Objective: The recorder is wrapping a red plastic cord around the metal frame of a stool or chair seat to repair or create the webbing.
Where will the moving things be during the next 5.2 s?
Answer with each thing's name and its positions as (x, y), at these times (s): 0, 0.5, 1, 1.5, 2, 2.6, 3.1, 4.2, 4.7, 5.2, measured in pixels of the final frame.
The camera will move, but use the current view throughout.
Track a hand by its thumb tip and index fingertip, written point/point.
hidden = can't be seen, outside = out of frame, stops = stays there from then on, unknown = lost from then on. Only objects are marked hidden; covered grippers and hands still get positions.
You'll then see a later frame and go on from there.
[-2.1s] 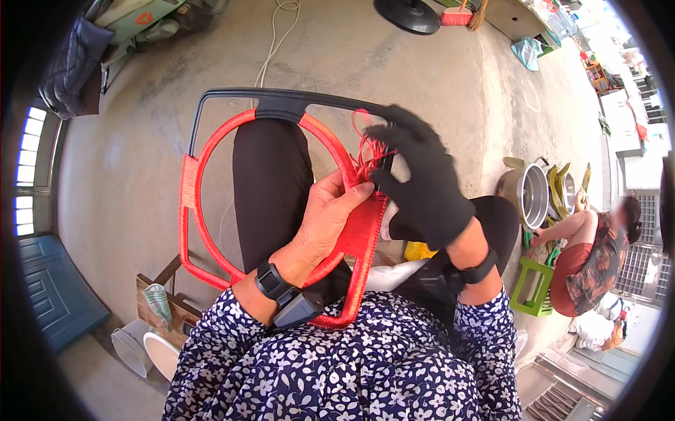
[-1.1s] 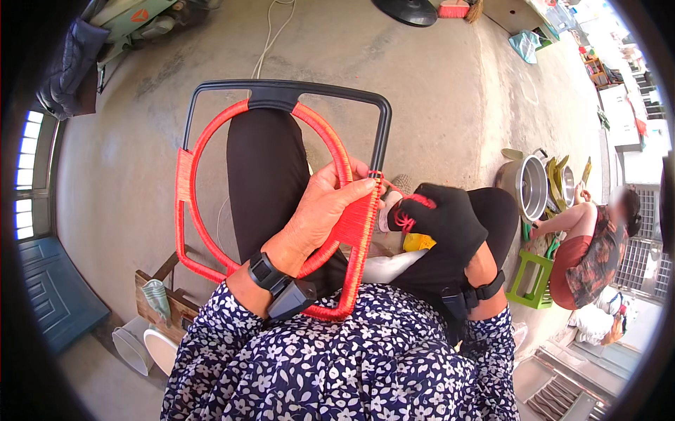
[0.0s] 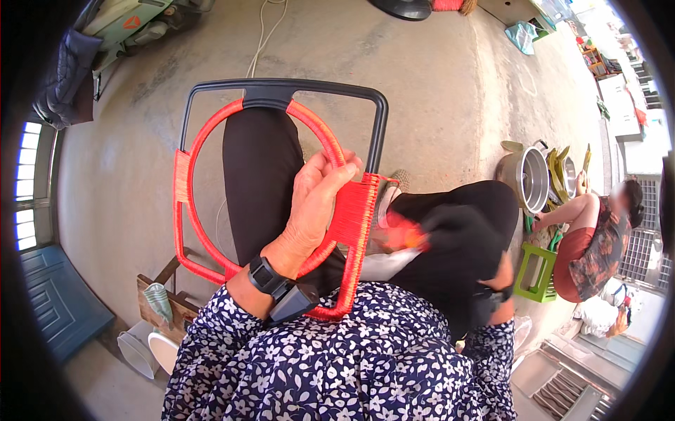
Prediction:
bundle of red plastic cord: (404, 232) (348, 137) (344, 148) (510, 198) (422, 189) (431, 137) (349, 153) (436, 207) (490, 172) (385, 174)
left hand: (348, 165)/(353, 158) (352, 168)/(354, 154) (353, 167)/(353, 144) (359, 172)/(363, 174) (361, 170)/(360, 162) (363, 169)/(364, 172) (354, 164)/(345, 147) (361, 170)/(362, 155) (360, 165)/(362, 167) (348, 166)/(344, 150)
right hand: (431, 240)/(424, 234) (367, 165)/(367, 138) (366, 163)/(365, 149) (505, 201)/(507, 189) (422, 173)/(399, 179) (428, 155)/(428, 151) (370, 152)/(347, 138) (421, 212)/(426, 214) (478, 168)/(480, 161) (361, 203)/(367, 192)

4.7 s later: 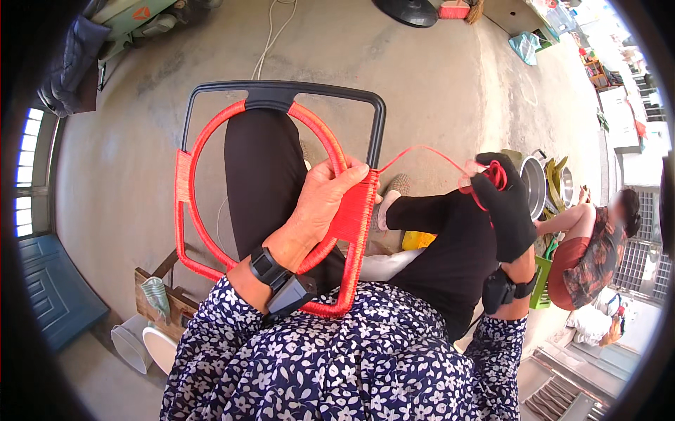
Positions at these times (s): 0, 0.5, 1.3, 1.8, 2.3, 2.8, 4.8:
bundle of red plastic cord: (488, 179) (387, 177) (353, 148) (488, 201) (469, 195) (423, 120) (393, 242)
left hand: (365, 167)/(366, 169) (352, 168)/(349, 152) (346, 157)/(349, 146) (366, 175)/(365, 173) (362, 168)/(365, 167) (362, 167)/(360, 161) (364, 167)/(366, 164)
right hand: (477, 175)/(479, 167) (363, 204)/(369, 194) (370, 168)/(374, 154) (484, 180)/(481, 170) (464, 185)/(463, 182) (433, 135)/(431, 116) (421, 231)/(413, 219)

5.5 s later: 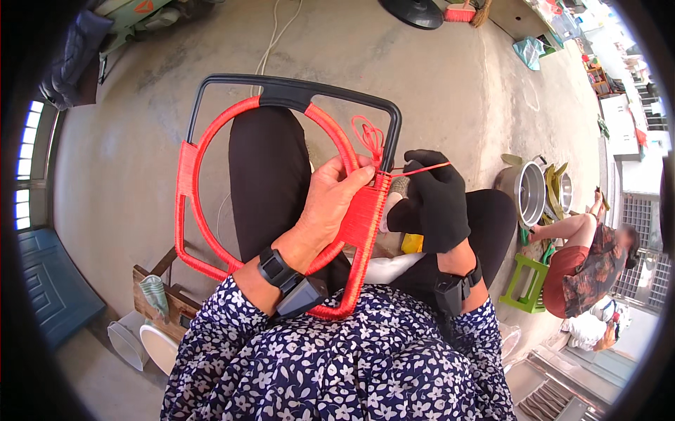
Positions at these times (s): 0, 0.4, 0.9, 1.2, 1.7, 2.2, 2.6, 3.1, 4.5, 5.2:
black seat frame wrapped in red cord: (283, 189) (284, 191) (286, 191) (285, 190) (285, 190) (286, 192) (283, 194) (292, 192) (382, 181) (382, 188)
bundle of red plastic cord: (369, 142) (399, 177) (414, 184) (479, 164) (443, 200) (404, 206) (403, 217) (481, 239) (457, 237) (493, 244)
left hand: (370, 169)/(372, 165) (371, 174)/(372, 164) (387, 185)/(387, 183) (382, 178)/(385, 179) (380, 174)/(382, 170) (380, 177)/(379, 180) (375, 185)/(376, 191) (386, 184)/(382, 189) (390, 194)/(388, 168) (386, 210)/(383, 177)
right hand: (409, 168)/(409, 157) (407, 188)/(405, 173) (431, 183)/(427, 186) (463, 186)/(455, 182) (451, 190)/(447, 191) (396, 173)/(393, 183) (409, 185)/(397, 184) (486, 247)/(496, 225) (468, 231)/(463, 224) (498, 248)/(489, 232)

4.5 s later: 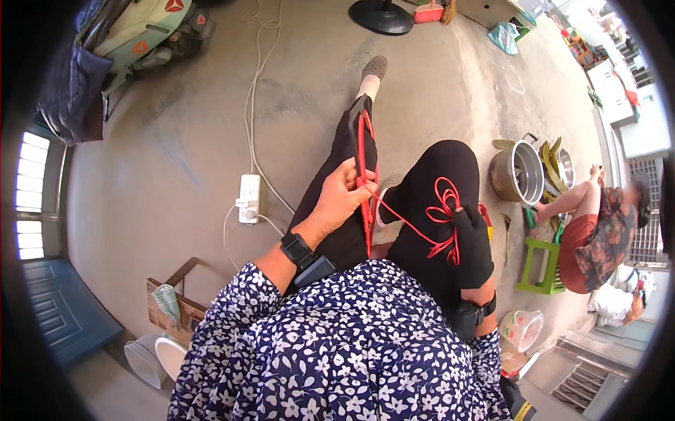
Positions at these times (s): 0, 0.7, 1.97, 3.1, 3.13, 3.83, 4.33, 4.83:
bundle of red plastic cord: (445, 218) (481, 217) (472, 191) (358, 144) (363, 142) (444, 295) (369, 200) (373, 200)
left hand: (374, 188)/(369, 164) (370, 201)/(365, 173) (350, 214)/(355, 192) (351, 164)/(347, 155) (360, 168)/(354, 159) (338, 173)/(354, 186) (318, 224)/(325, 225) (319, 230)/(325, 242)
right hand: (455, 209)/(449, 204) (487, 219)/(476, 206) (469, 191)/(463, 180) (380, 173)/(376, 160) (378, 175)/(373, 162) (456, 306)/(430, 289) (359, 206)/(359, 190) (369, 205)/(368, 182)

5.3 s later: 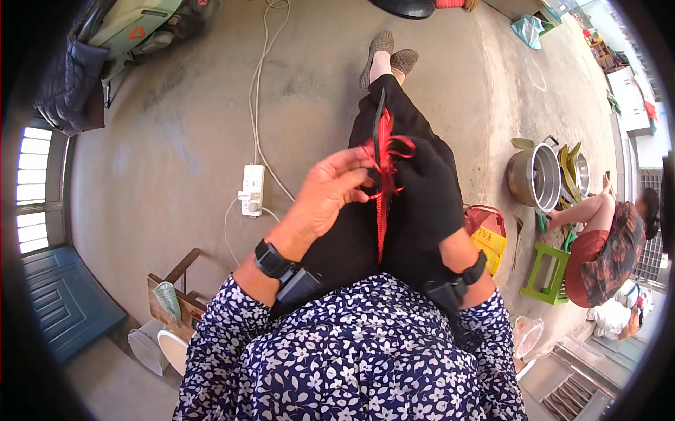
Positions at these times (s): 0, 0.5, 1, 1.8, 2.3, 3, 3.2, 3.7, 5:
bundle of red plastic cord: (387, 151) (329, 180) (250, 259) (342, 171) (358, 171) (357, 164) (379, 164) (441, 247) (378, 143)
left hand: (364, 170)/(371, 152) (323, 170)/(332, 173) (267, 274)/(274, 259) (334, 175)/(331, 160) (362, 177)/(363, 172) (352, 164)/(353, 160) (371, 176)/(375, 176) (356, 195)/(369, 224) (358, 165)/(367, 154)
right hand: (401, 163)/(400, 137) (434, 187)/(440, 159) (373, 258)/(362, 237) (452, 155)/(442, 144) (379, 172)/(373, 167) (400, 173)/(394, 164) (388, 176)/(384, 169) (431, 266)/(432, 234) (389, 170)/(389, 141)

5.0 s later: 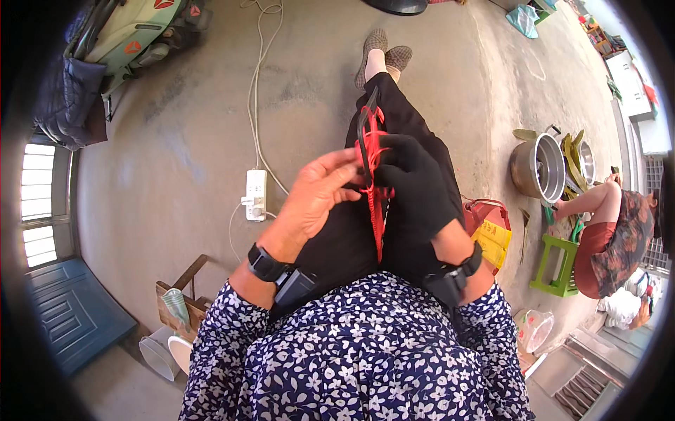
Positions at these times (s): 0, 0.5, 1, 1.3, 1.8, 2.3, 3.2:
bundle of red plastic cord: (371, 142) (313, 176) (284, 248) (322, 177) (321, 161) (369, 149) (359, 208)
left hand: (352, 165)/(361, 154) (301, 165)/(325, 161) (295, 263)/(294, 255) (356, 201)/(346, 189) (333, 169)/(329, 155) (360, 175)/(351, 149) (305, 223)/(322, 222)
right hand: (383, 168)/(383, 139) (418, 191)/(419, 168) (339, 229)/(327, 205) (386, 250)/(380, 238) (430, 154)/(429, 138) (388, 172)/(384, 160) (367, 216)/(371, 194)

